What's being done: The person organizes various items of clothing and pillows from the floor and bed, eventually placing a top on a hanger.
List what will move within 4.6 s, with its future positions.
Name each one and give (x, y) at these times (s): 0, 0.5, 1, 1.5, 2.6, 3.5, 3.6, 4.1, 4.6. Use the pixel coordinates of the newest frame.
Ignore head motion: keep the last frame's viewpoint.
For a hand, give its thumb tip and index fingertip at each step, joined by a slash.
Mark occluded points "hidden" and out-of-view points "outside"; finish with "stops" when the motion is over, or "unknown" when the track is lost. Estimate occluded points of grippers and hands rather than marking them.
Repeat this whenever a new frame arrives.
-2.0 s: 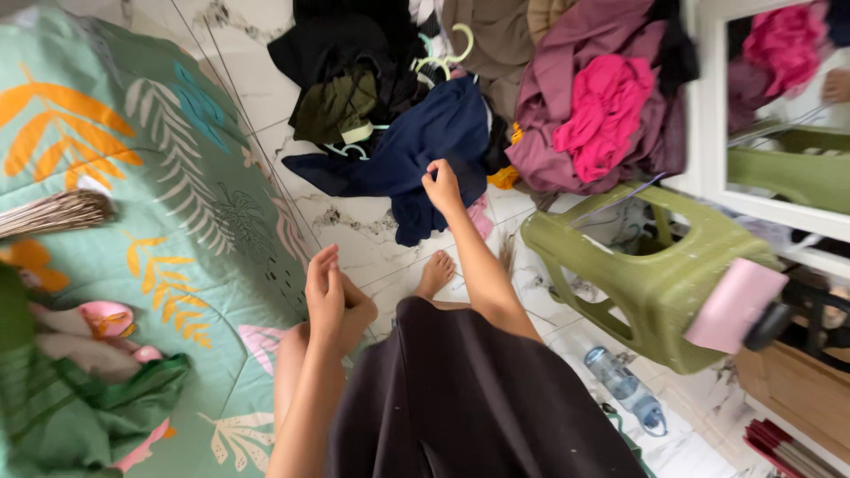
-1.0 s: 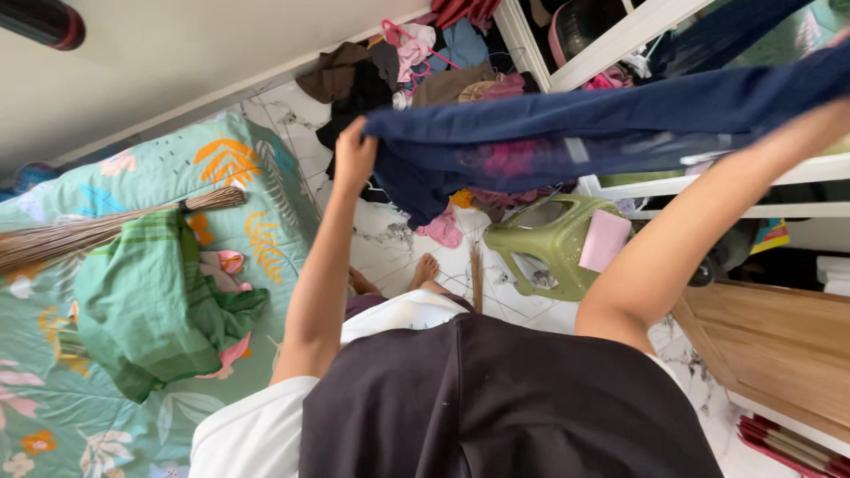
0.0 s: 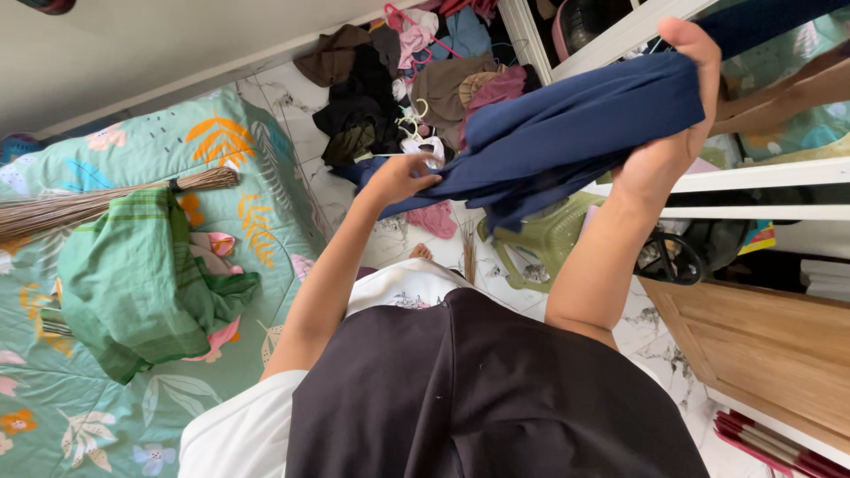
navy blue garment: (558, 139) (469, 144) (440, 128) (271, 163) (141, 303) stops
light pink garment: (432, 219) (432, 219) (432, 219) (432, 219) (432, 219) (432, 219) (432, 219) (417, 199) (410, 140)
black dotted garment: hidden hidden hidden hidden (427, 189) (427, 189) (427, 189) (435, 173) (447, 162)
left hand: (437, 181)/(438, 164) (324, 74)/(328, 69) (246, 111)/(247, 105) (317, 157)/(312, 153) (156, 278)/(96, 272) (393, 194)/(390, 175) (396, 194)/(393, 176) (405, 222)/(400, 213) (396, 180)/(396, 170)
right hand: (681, 75)/(675, 36) (616, 155)/(621, 141) (640, 126)/(633, 108) (345, 188)/(345, 166) (383, 113)/(374, 96) (426, 203)/(440, 182) (420, 212)/(432, 190) (426, 202)/(430, 199) (435, 185)/(441, 185)

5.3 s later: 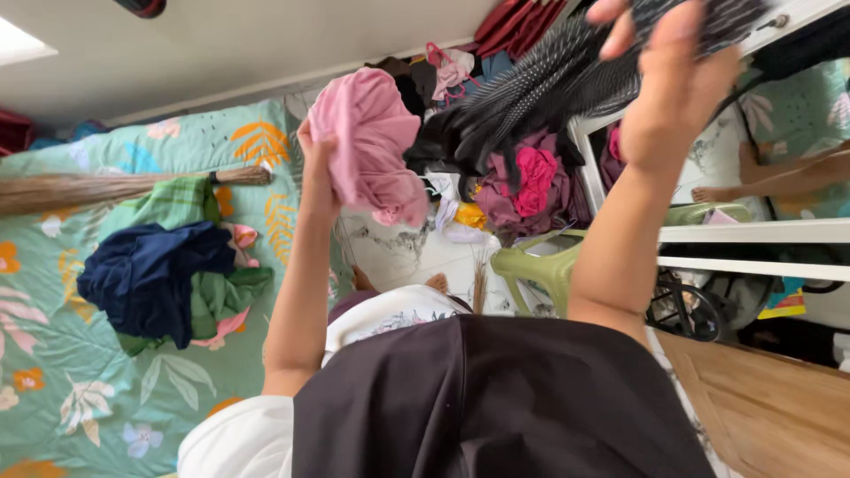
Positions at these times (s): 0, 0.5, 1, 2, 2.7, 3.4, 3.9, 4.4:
light pink garment: (368, 143) (438, 193) (332, 156) outside (206, 201) (586, 328) (679, 365) (638, 284)
black dotted garment: (551, 86) (475, 96) (554, 88) (188, 196) (151, 229) stops
left hand: (336, 146)/(319, 119) (431, 120)/(443, 122) (255, 128)/(249, 89) outside (225, 215)/(217, 184) (512, 264)/(522, 259) (538, 305)/(545, 299) (482, 230)/(487, 226)
right hand: (676, 33)/(629, 39) (513, 137)/(584, 24) (596, 97)/(631, 49) (178, 161)/(170, 138) (241, 268)/(211, 179) (589, 344)/(625, 346) (705, 367)/(752, 392) (591, 267)/(608, 260)

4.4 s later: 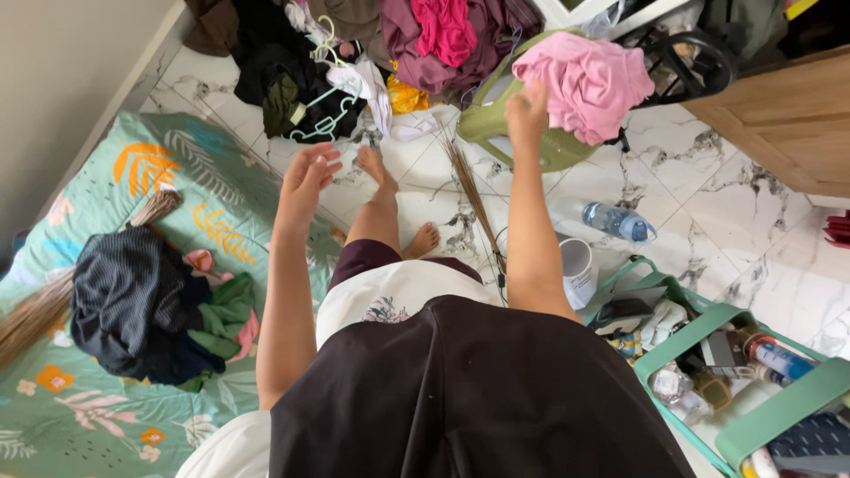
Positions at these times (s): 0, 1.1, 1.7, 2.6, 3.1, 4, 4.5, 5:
light pink garment: (584, 82) (544, 73) stops
hot pink garment: (444, 29) outside (601, 73) (600, 82) stops
mauve dress with striped top: (438, 64) (438, 64) (438, 64) (426, 59) (329, 91) outside (308, 46) (328, 100)
left hand: (320, 159)/(330, 148) (350, 46)/(359, 45) (415, 33)/(413, 19) (346, 66)/(346, 75) outside (83, 239)/(41, 223) unknown
right hand: (516, 98)/(533, 76) outside (597, 89)/(628, 81) (394, 31)/(394, 40) (406, 22)/(415, 33) outside (382, 31)/outside (279, 262)/(269, 238)

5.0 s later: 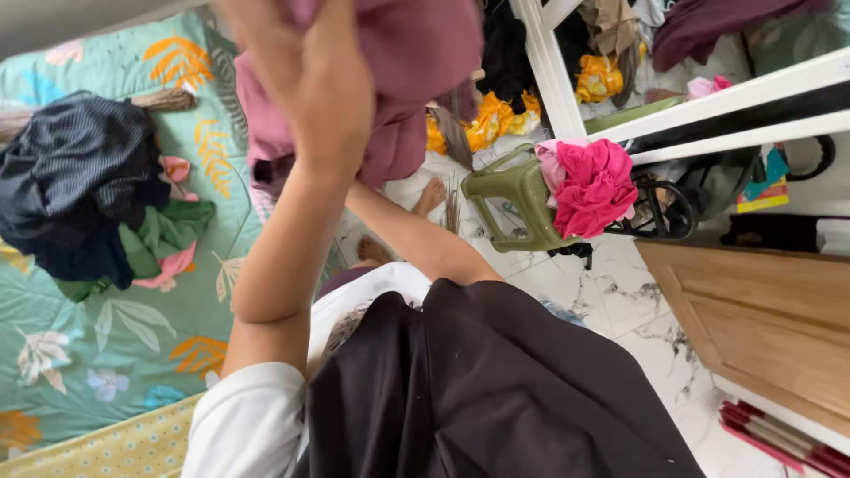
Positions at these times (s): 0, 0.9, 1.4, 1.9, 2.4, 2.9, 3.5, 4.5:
mauve dress with striped top: (379, 86) (384, 145) (381, 122) (380, 17) (393, 35) (424, 29) (437, 26) outside
purple wire hanger: (523, 126) (523, 126) (523, 126) (523, 126) (523, 126) (523, 126) (523, 126) (518, 43)
left hand: outside (382, 159)/(335, 78) (329, 38)/(315, 34) outside (318, 71)/(319, 60) (409, 59)/(411, 56) (428, 52)/(425, 56) outside/(381, 6)
right hand: (299, 146)/(304, 119) (374, 68)/(388, 92) (431, 106)/(437, 73) outside (460, 69)/(454, 47) (514, 104)/(517, 103) (493, 138)/(488, 146) (538, 84)/(532, 87)

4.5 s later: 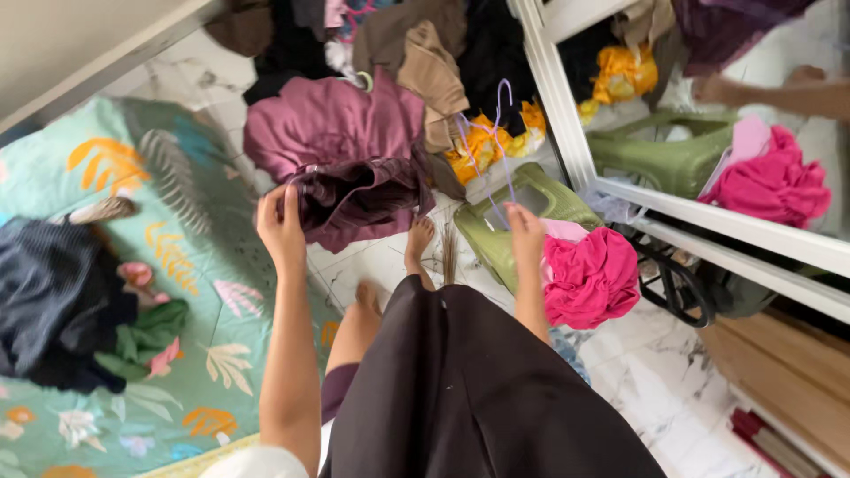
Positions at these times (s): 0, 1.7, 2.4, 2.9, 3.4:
mauve dress with striped top: (343, 159) outside outside outside outside
purple wire hanger: (489, 157) (100, 241) outside outside outside
right hand: (513, 212)/(508, 209) outside outside outside outside

